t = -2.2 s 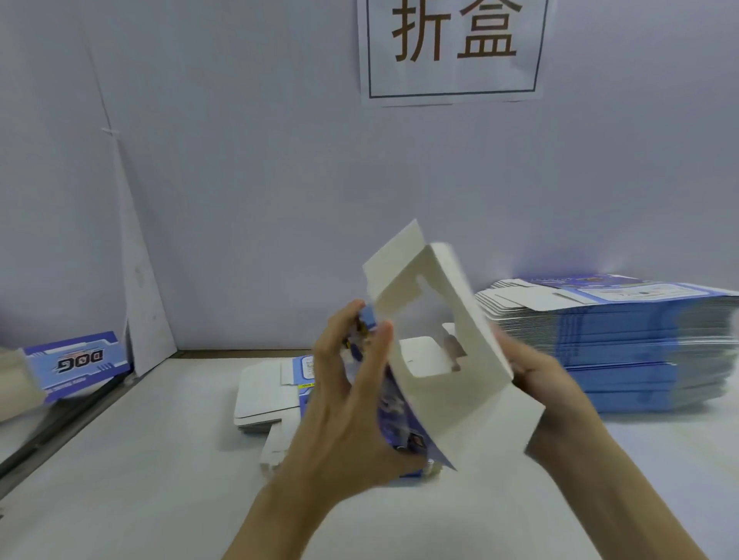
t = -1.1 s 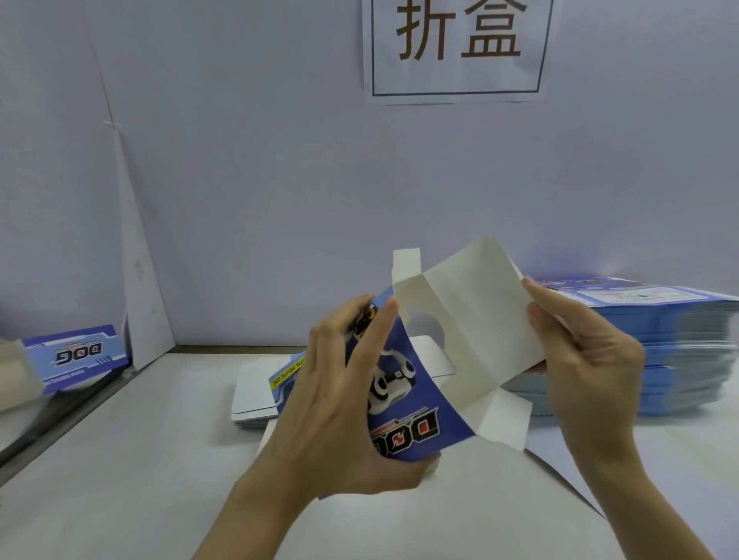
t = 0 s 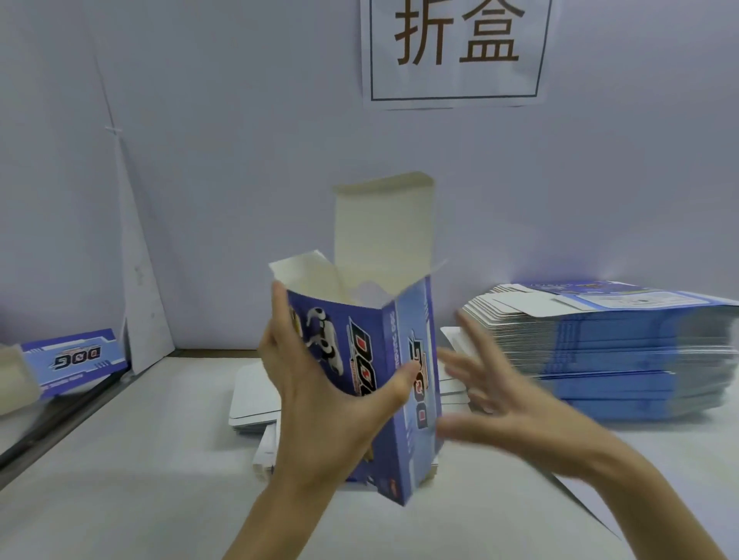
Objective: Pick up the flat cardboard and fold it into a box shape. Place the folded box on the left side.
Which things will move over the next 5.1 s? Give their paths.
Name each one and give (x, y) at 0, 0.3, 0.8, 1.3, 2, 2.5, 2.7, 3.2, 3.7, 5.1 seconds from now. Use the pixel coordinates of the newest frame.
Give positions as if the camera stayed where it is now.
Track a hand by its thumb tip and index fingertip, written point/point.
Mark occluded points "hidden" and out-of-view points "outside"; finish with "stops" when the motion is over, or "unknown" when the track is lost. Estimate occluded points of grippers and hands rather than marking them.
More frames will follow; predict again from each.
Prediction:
blue toy dog box: (364, 369) (381, 357) (389, 363) (391, 342) (13, 244) outside outside hidden hidden hidden
blue toy dog box: (263, 393) (263, 393) (263, 393) (263, 393) (263, 393) (263, 393) (321, 411) (333, 302) (414, 326) (409, 361)
left hand: (423, 384)/(288, 276) (356, 322)/(306, 287) (358, 349)/(370, 361) (364, 347)/(372, 346) (84, 306)/(50, 309) (368, 447)/(352, 388) (356, 464)/(355, 412) (284, 323)/(295, 310) (375, 333)/(330, 277) (355, 349)/(362, 349)
right hand: (432, 440)/(444, 303) (393, 409)/(439, 296) (414, 368)/(426, 328) (437, 358)/(447, 298) (431, 370)/(448, 302) (385, 434)/(375, 399) (394, 423)/(384, 394) (456, 357)/(465, 313) (469, 327)/(482, 283) (480, 348)/(461, 336)

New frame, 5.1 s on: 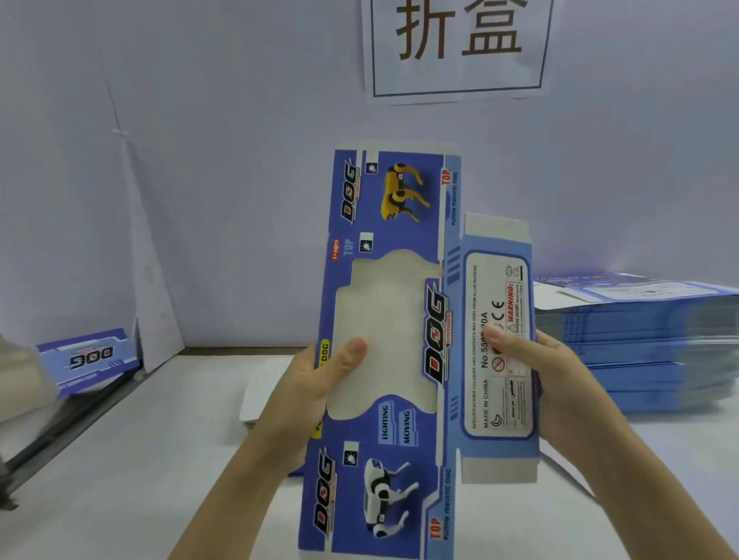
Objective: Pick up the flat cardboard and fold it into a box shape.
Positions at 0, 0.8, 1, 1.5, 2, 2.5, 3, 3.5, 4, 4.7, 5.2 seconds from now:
blue toy dog box: (416, 346) (407, 362) (356, 393) hidden (378, 356) (441, 402) (455, 421) (432, 418) (417, 418) (425, 431) (426, 439)
left hand: (362, 343)/(369, 343) (352, 345)/(371, 358) (327, 351)/(351, 373) (269, 298)/(340, 329) (359, 349)/(373, 321) (407, 364)/(393, 305) (406, 369)/(396, 313) (405, 367)/(388, 308) (387, 365)/(384, 315) (364, 344)/(351, 258) (348, 332)/(358, 317)
right hand: (486, 340)/(467, 329) (478, 324)/(465, 320) (507, 348)/(504, 270) (418, 411)/(422, 318) (452, 366)/(471, 270) (464, 371)/(501, 239) (492, 367)/(498, 312) (475, 366)/(486, 327) (472, 370)/(487, 332) (475, 374)/(468, 317) (482, 365)/(463, 315)

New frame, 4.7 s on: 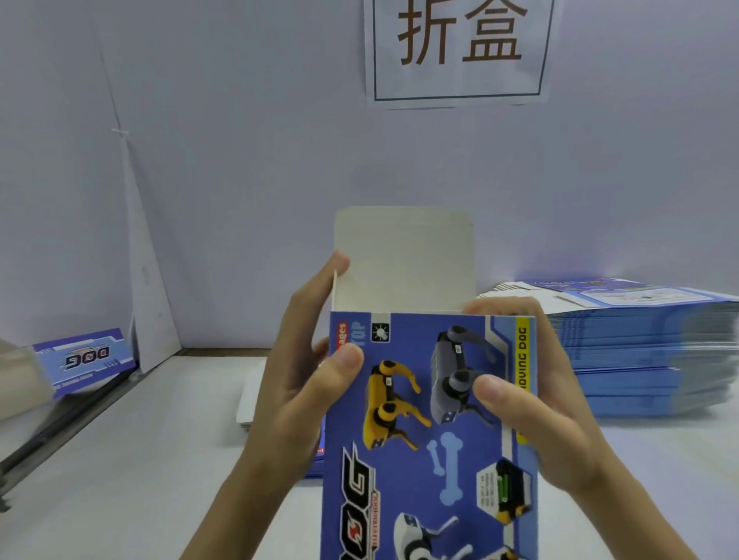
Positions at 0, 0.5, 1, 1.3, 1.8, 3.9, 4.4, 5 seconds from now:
blue toy dog box: (430, 433) (434, 440) (433, 443) (430, 447) (429, 388) (404, 353) (405, 350) (388, 355)
left hand: (366, 347)/(353, 261) (350, 334)/(360, 320) (339, 344)/(338, 376) (336, 348)/(331, 380) (334, 306)/(322, 255) (433, 455)/(384, 270) unknown
right hand: (475, 378)/(468, 321) (482, 369)/(464, 319) (482, 384)/(481, 346) (481, 389)/(482, 348) (484, 364)/(520, 311) (499, 323)/(475, 322) (522, 316)/(504, 307) (578, 273)/(559, 277)

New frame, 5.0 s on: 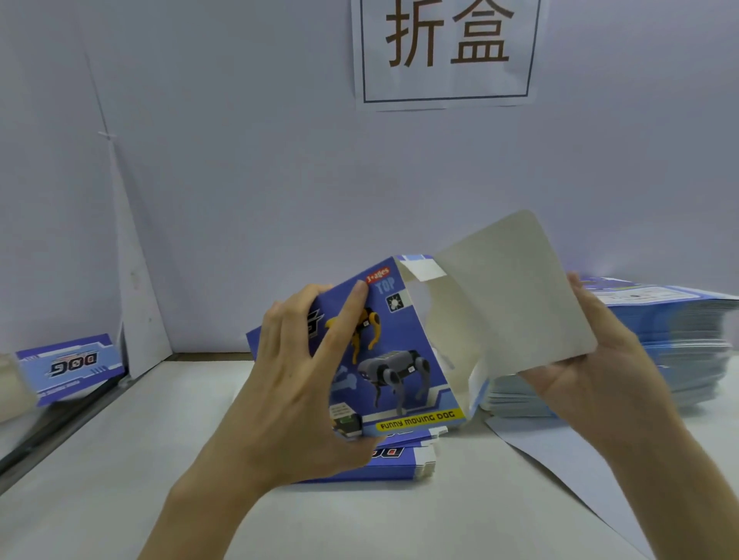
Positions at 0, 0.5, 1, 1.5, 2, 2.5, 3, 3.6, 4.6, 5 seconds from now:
blue toy dog box: (375, 358) (378, 365) (358, 359) (356, 361) (358, 367) (360, 375) (362, 383) (347, 376) (427, 289) (355, 310)
left hand: (382, 434)/(362, 279) (396, 446)/(378, 290) (398, 438)/(365, 282) (405, 437)/(370, 285) (427, 448)/(377, 296) (435, 445)/(373, 290) (449, 446)/(377, 294) (431, 429)/(352, 281) (376, 351)/(307, 304) (355, 348)/(326, 310)
right hand: (563, 273)/(544, 277) (543, 292)/(505, 289) (518, 299)/(482, 295) (451, 326)/(438, 279) (452, 323)/(420, 282) (437, 336)/(413, 278) (443, 341)/(411, 290) (407, 368)/(392, 304) (437, 331)/(526, 263) (421, 379)/(445, 299)

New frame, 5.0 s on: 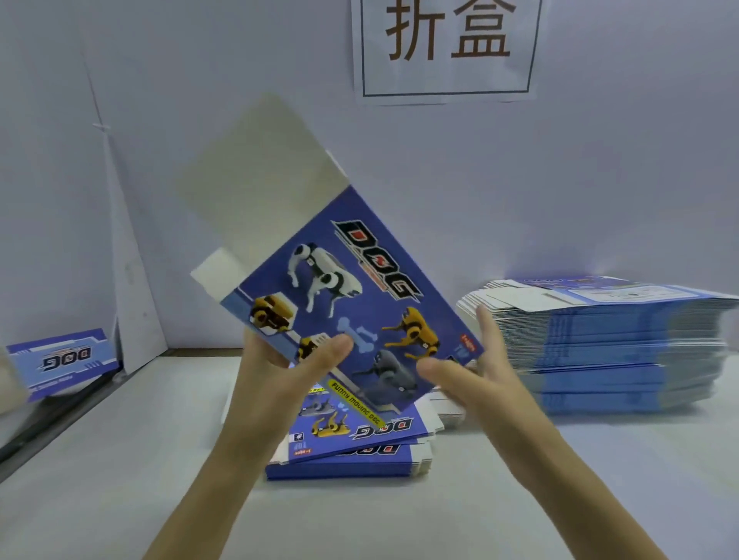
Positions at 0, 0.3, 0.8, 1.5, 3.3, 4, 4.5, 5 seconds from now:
blue toy dog box: (352, 306) (387, 365) (393, 407) (390, 402) (380, 374) (384, 375) (387, 376) (376, 379)
left hand: (352, 344)/(322, 305) (364, 377)/(332, 293) (328, 328)/(329, 340) (320, 348)/(332, 353) (424, 450)/(339, 287) unknown
right hand: (419, 375)/(443, 295) (456, 310)/(439, 330) (458, 327)/(436, 354) (452, 353)/(438, 347) (513, 305)/(483, 295) unknown

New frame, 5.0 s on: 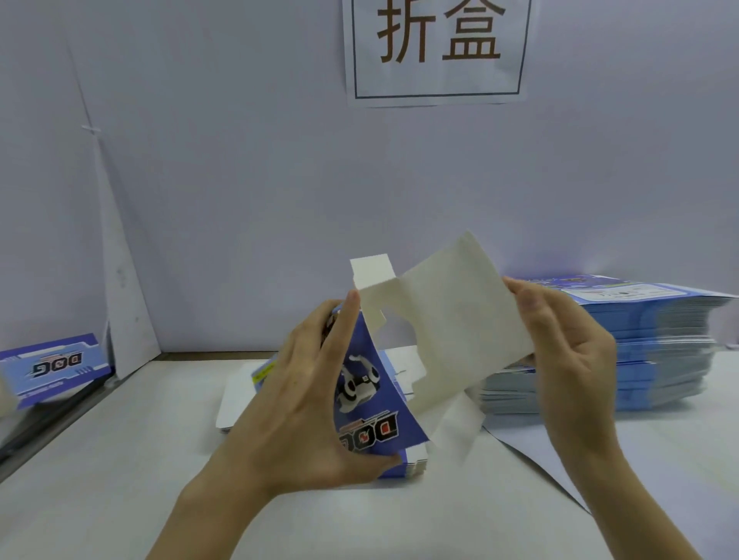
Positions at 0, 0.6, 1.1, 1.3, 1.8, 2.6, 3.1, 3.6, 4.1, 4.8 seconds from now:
blue toy dog box: (369, 381) (360, 387) (340, 352) (360, 387) (383, 334) (376, 338) (388, 340) (355, 310) outside outside
blue toy dog box: (240, 393) (240, 393) (240, 393) (240, 393) (240, 393) (240, 393) (240, 393) (240, 393) (240, 393) (325, 386)
left hand: (407, 471)/(360, 288) (395, 454)/(369, 301) (415, 396)/(270, 264) (395, 363)/(308, 299) (361, 348)/(363, 376) (335, 336)/(351, 345) (349, 342)/(359, 346) (270, 360)/(293, 338) (260, 325)/(203, 277) (325, 407)/(336, 398)
right hand: (526, 287)/(505, 279) (504, 309)/(473, 314) (492, 315)/(474, 290) (374, 464)/(389, 319) (410, 367)/(422, 311) (410, 356)/(415, 316) (416, 340)/(417, 307) (398, 369)/(417, 298) (400, 377)/(401, 317) (433, 368)/(428, 335)

